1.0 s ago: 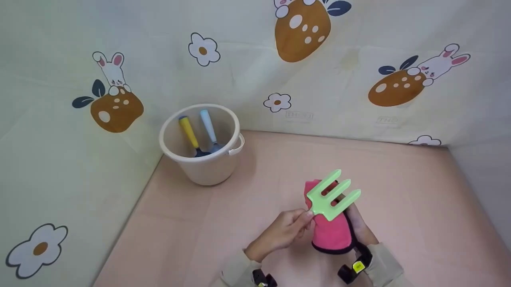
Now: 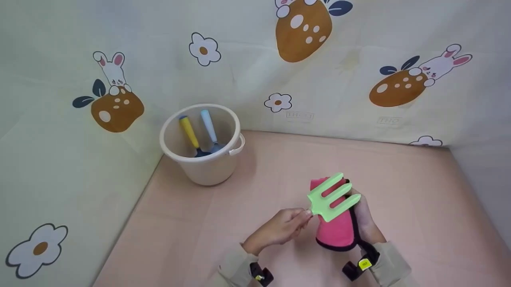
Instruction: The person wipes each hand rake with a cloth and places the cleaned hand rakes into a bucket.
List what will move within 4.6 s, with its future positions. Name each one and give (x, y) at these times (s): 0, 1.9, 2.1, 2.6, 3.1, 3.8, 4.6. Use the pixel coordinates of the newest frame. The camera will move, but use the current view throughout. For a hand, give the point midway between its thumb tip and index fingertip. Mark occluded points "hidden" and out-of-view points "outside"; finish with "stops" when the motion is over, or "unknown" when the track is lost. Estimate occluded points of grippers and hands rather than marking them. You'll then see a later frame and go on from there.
green hand rake with wooden handle: (318, 207) (297, 196) (298, 192) (299, 193) (300, 197) (301, 205) (297, 206)
pink cloth with black trim: (335, 216) hidden (349, 207) (328, 211) (324, 206) (336, 195) (343, 194)
left hand: (304, 223) (289, 212) (291, 209) (296, 211) (296, 216) (297, 221) (291, 223)

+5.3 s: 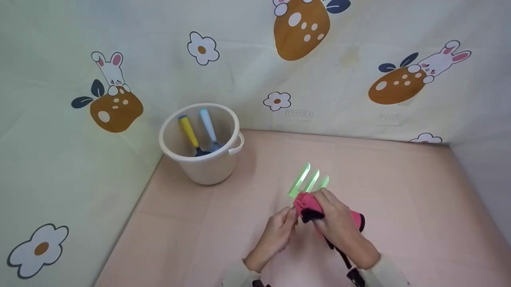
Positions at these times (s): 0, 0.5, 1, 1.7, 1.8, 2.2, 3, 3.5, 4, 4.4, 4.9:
green hand rake with wooden handle: (296, 195) (296, 196) (300, 205) (299, 205) (299, 206) (304, 209) (301, 207) (305, 209) stops
pink cloth with black trim: (314, 210) (313, 205) (319, 198) (324, 192) (325, 189) (340, 183) (313, 202) (311, 200) (315, 194) (319, 189) (328, 185)
right hand: (305, 207) (305, 203) (312, 196) (316, 191) (317, 189) (332, 179) (306, 198) (304, 196) (308, 192) (313, 190) (321, 185)

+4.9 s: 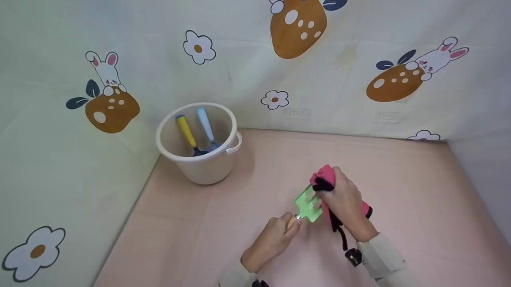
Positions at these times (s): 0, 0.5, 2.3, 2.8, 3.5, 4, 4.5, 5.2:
green hand rake with wooden handle: (303, 211) (305, 213) (316, 208) (314, 208) (309, 210) (305, 212) (299, 213) (275, 205)
pink cloth with black trim: (327, 184) (333, 182) hidden (321, 219) (325, 216) (330, 208) (333, 203) (358, 206)
left hand: (296, 227) (297, 230) (305, 226) (302, 225) (298, 226) (294, 228) (289, 229) (264, 219)

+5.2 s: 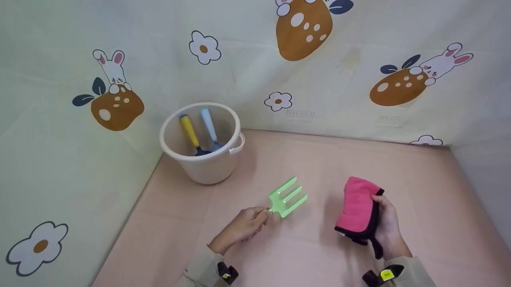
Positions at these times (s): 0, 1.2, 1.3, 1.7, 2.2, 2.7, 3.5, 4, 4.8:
green hand rake with wooden handle: (277, 206) (204, 132) (205, 132) (199, 145) (201, 146) (208, 145) stops
pink cloth with black trim: (359, 209) (355, 219) (355, 219) (351, 221) (350, 223) (349, 221) (354, 210) (367, 196) (368, 196)
left hand: (266, 220) (189, 137) (189, 136) (196, 137) (183, 128) (186, 127) (237, 150) (269, 173) (291, 196)
right hand: (365, 197) (358, 204) (358, 205) (353, 206) (351, 207) (350, 206) (355, 195) (368, 181) (379, 178)

